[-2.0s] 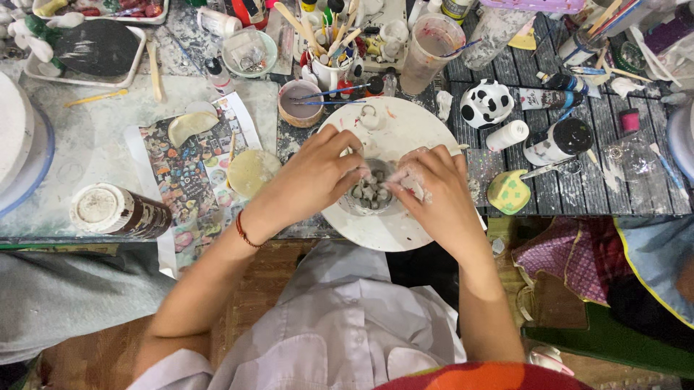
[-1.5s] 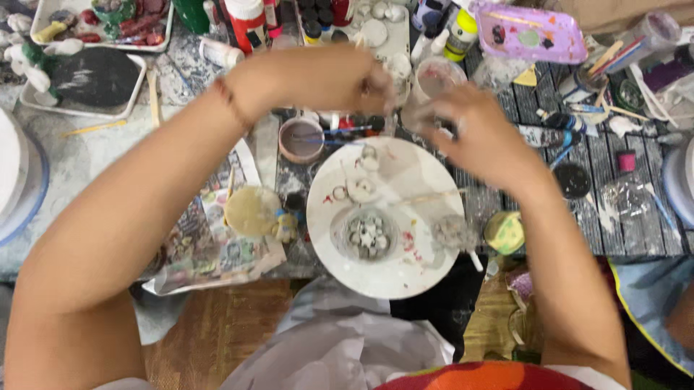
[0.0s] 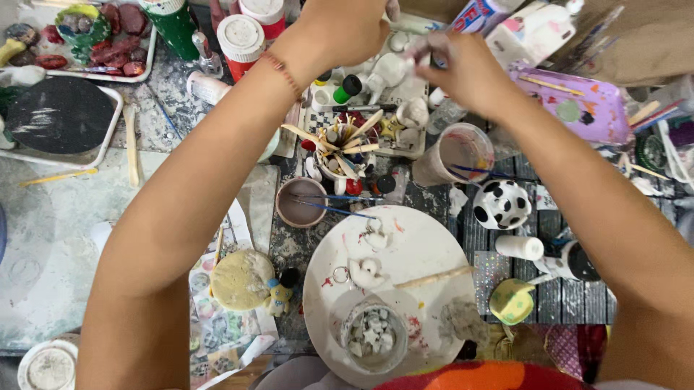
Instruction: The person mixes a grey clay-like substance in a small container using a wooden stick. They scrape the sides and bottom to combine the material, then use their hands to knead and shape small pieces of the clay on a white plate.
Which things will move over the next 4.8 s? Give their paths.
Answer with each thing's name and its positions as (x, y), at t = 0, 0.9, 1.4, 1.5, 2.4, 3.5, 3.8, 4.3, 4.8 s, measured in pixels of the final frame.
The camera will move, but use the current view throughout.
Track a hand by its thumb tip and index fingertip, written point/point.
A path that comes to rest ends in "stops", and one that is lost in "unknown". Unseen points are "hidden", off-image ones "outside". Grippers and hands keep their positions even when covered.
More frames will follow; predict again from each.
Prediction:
small white clay fragment: (410, 64) (492, 276) (463, 305) (453, 307) (393, 312) (441, 236) (476, 232) (477, 240) (477, 240)
left hand: (385, 24)/(391, 15) (479, 314)/(513, 291) (448, 340)/(482, 310) (440, 343)/(466, 313) (384, 336)/(382, 312) (402, 252)/(403, 235) (432, 252)/(435, 236) (442, 241)/(437, 235) (407, 84)/(405, 80)
right hand: (414, 74)/(410, 57) (501, 271)/(469, 271) (473, 304)/(457, 292) (461, 304)/(445, 294) (405, 300)/(389, 317) (445, 240)/(445, 228) (482, 233)/(477, 228) (485, 236)/(481, 222) (464, 101)/(474, 93)

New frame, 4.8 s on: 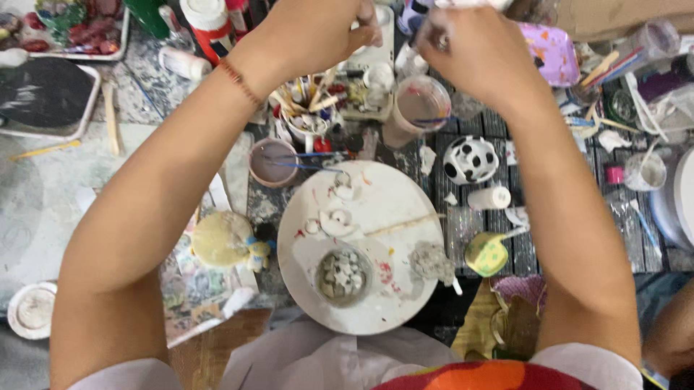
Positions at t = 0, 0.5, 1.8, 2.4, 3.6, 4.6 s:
white oval clay disc: (354, 35) (354, 35) (354, 35) (354, 35) (365, 52) (345, 259)
left hand: (367, 41)/(366, 39) (317, 32)/(323, 25) (325, 26)/(327, 21) (333, 21)/(335, 8) (353, 76)/(360, 32) (342, 273)/(352, 258)
right hand: (423, 55)/(432, 47) (352, 67)/(362, 55) (387, 53)/(397, 35) (370, 43)/(371, 39) (418, 94)/(406, 80) (378, 298)/(369, 283)

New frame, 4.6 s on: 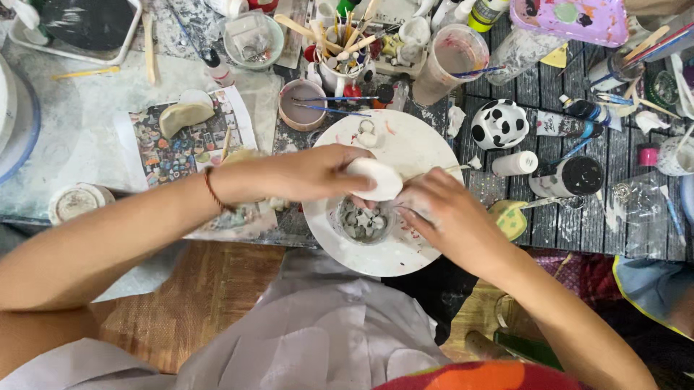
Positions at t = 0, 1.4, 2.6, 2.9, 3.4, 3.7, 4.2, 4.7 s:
white oval clay disc: (374, 179) (367, 230) (383, 218) (389, 219) (385, 231) (379, 222) hidden hidden
left hand: (372, 185)/(380, 180) (355, 228)/(371, 227) (368, 242)/(386, 190) (375, 246)/(395, 195) (379, 244)/(395, 225) (382, 237)/(391, 214) (410, 192)/(407, 191) (414, 180)/(404, 184)
right hand: (401, 221)/(395, 204) (365, 261)/(394, 216) (378, 241)/(407, 215) (380, 242)/(408, 215) (400, 244)/(415, 227) (398, 214)/(405, 213) (411, 207)/(402, 223) (416, 195)/(405, 209)

